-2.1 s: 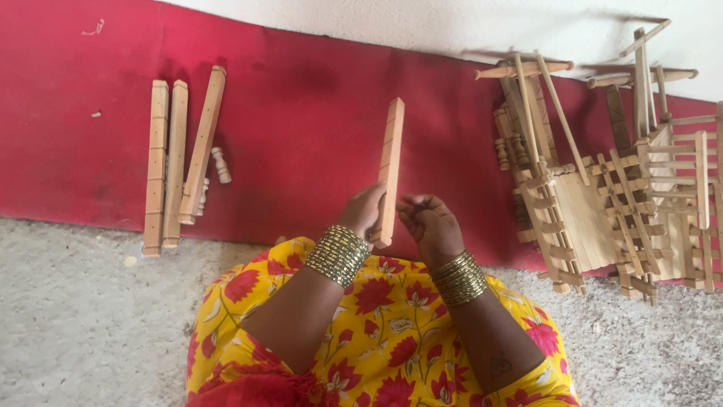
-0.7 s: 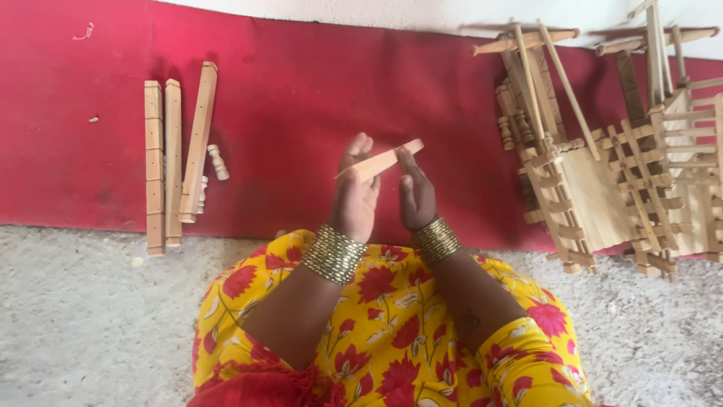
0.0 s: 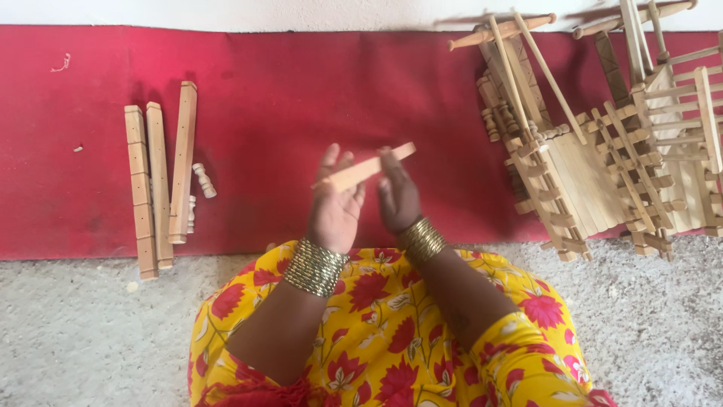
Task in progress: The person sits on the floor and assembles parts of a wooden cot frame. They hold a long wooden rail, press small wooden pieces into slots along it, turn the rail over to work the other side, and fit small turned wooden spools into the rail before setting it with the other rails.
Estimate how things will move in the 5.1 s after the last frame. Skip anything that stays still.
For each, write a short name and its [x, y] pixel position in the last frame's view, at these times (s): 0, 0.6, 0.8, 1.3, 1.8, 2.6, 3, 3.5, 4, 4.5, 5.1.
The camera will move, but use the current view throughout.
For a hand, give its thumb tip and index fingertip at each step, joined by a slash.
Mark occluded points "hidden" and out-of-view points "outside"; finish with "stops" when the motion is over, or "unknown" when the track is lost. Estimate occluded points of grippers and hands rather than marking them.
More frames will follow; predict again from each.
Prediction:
long grooved wooden rail: [364, 170] [362, 161] [368, 165] [367, 171] [366, 172] [366, 166] [365, 172] [340, 177] [353, 174] stops
left hand: [326, 182]/[334, 150] [299, 177]/[318, 145] [313, 179]/[333, 151] [319, 178]/[335, 164] [328, 171]/[333, 158] [357, 186]/[338, 151] [352, 164]/[352, 167] [335, 165]/[340, 171] [349, 181]/[345, 162] [321, 171]/[341, 163] [336, 168]/[347, 155]
right hand: [382, 178]/[383, 150] [381, 182]/[384, 145] [363, 227]/[356, 174] [374, 200]/[368, 166] [388, 164]/[388, 143] [361, 214]/[356, 170] [395, 158]/[395, 146] [385, 173]/[389, 157] [380, 180]/[378, 159] [353, 220]/[347, 182] [361, 216]/[352, 176]

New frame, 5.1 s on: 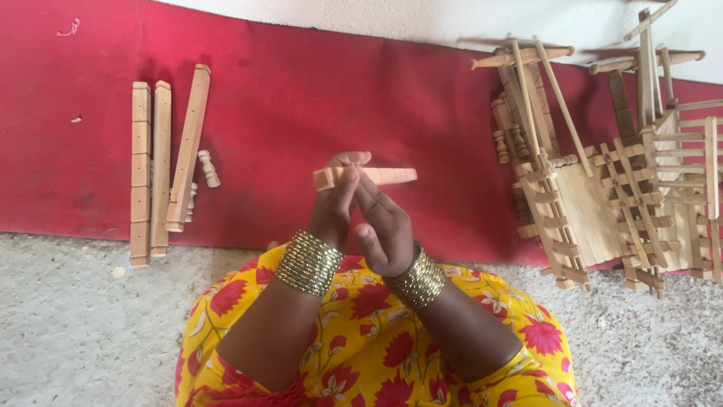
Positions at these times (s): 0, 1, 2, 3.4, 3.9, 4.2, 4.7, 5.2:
long grooved wooden rail: [365, 176] [363, 176] [361, 170] [375, 171] [361, 169] [368, 169] [365, 163] [356, 150]
left hand: [348, 171]/[357, 159] [346, 165]/[354, 153] [305, 157]/[348, 146] [339, 157]/[370, 145] [321, 156]/[358, 145] [327, 158]/[361, 146] [342, 155]/[370, 141] [328, 141]/[374, 132]
right hand: [369, 223]/[363, 181] [396, 177]/[395, 161] [412, 173]/[411, 161] [419, 164]/[419, 161] [392, 176]/[384, 167] [399, 173]/[393, 168] [391, 173]/[381, 163] [376, 165]/[369, 154]

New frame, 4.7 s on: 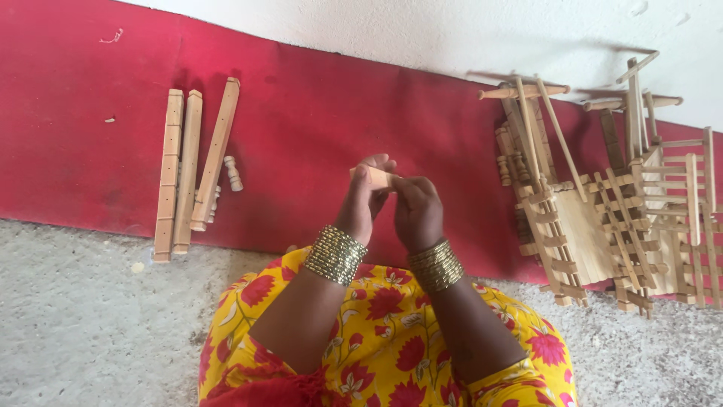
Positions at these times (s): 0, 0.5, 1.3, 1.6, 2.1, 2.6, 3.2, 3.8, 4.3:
long grooved wooden rail: [378, 179] [371, 166] [373, 173] [396, 180] [375, 186] [397, 190] [387, 173] [394, 182] [401, 194]
left hand: [359, 169]/[382, 159] [345, 156]/[386, 151] [361, 163]/[387, 164] [368, 185]/[392, 160] [359, 173]/[376, 176] [361, 181]/[389, 178] [346, 167]/[381, 158] [364, 172]/[386, 162] [393, 197]/[397, 178]
right hand: [402, 189]/[393, 180] [390, 180]/[384, 169] [389, 186]/[381, 177] [420, 191]/[413, 184] [428, 184]/[421, 180] [454, 185]/[449, 176] [438, 153]/[428, 144] [407, 179]/[401, 164] [413, 208]/[410, 183]

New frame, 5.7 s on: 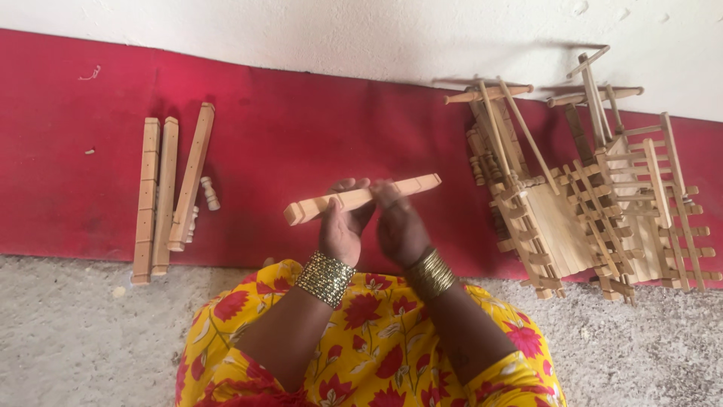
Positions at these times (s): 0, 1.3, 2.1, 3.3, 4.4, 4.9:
long grooved wooden rail: [363, 197] [356, 199] [359, 199] [365, 203] [344, 200] [343, 202]
left hand: [329, 198]/[346, 183] [305, 178]/[332, 165] [313, 180]/[343, 166] [319, 191]/[345, 173] [321, 181]/[323, 185] [324, 183]/[323, 186]
right hand: [391, 215]/[380, 193] [401, 195]/[405, 183] [385, 202]/[380, 191] [348, 247]/[341, 211] [372, 221]/[378, 200] [385, 219]/[390, 203]

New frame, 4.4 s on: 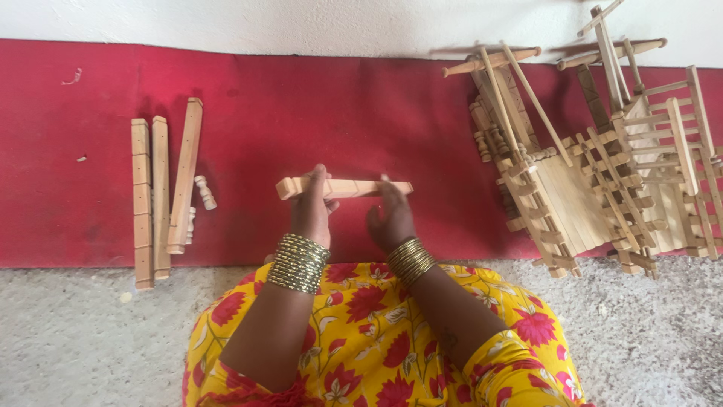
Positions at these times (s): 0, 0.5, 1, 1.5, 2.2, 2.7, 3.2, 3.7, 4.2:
long grooved wooden rail: [345, 188] [343, 189] [356, 189] [353, 190] [375, 193] [381, 200] [361, 192] [340, 187] [358, 199]
left hand: [319, 170]/[322, 173] [322, 172]/[322, 175] [329, 185]/[336, 171] [286, 174]/[327, 161] [348, 202]/[347, 173] [331, 196]/[359, 168] [294, 181]/[325, 152] [267, 177]/[301, 160] [289, 185]/[302, 191]
right hand: [376, 206]/[380, 184] [390, 203]/[394, 186] [387, 206]/[389, 180] [376, 215]/[378, 178] [343, 231]/[351, 175] [343, 247]/[352, 185] [362, 217]/[362, 176] [392, 180]/[404, 171] [342, 235]/[343, 187]

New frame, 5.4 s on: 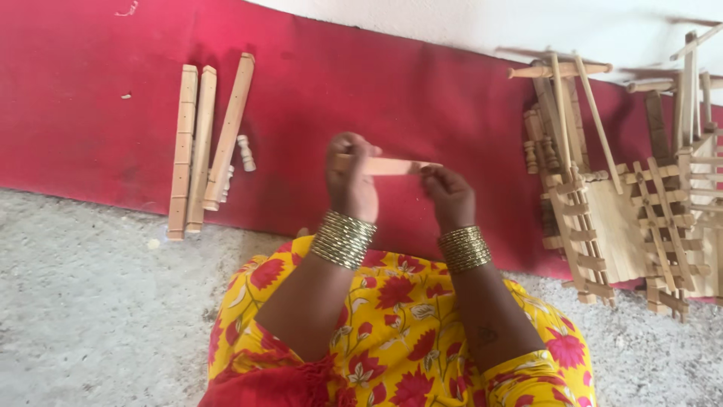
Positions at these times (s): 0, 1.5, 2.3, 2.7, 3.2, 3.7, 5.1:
left hand: [362, 145]/[357, 142] [341, 165]/[343, 139] [344, 172]/[349, 144] [335, 165]/[338, 140] [338, 169]/[343, 141] [337, 167]/[344, 138] [369, 154]/[378, 137]
right hand: [428, 175]/[425, 168] [381, 200]/[375, 166] [398, 181]/[393, 164] [397, 193]/[392, 170] [407, 187]/[406, 162] [420, 185]/[417, 161] [371, 197]/[380, 161]

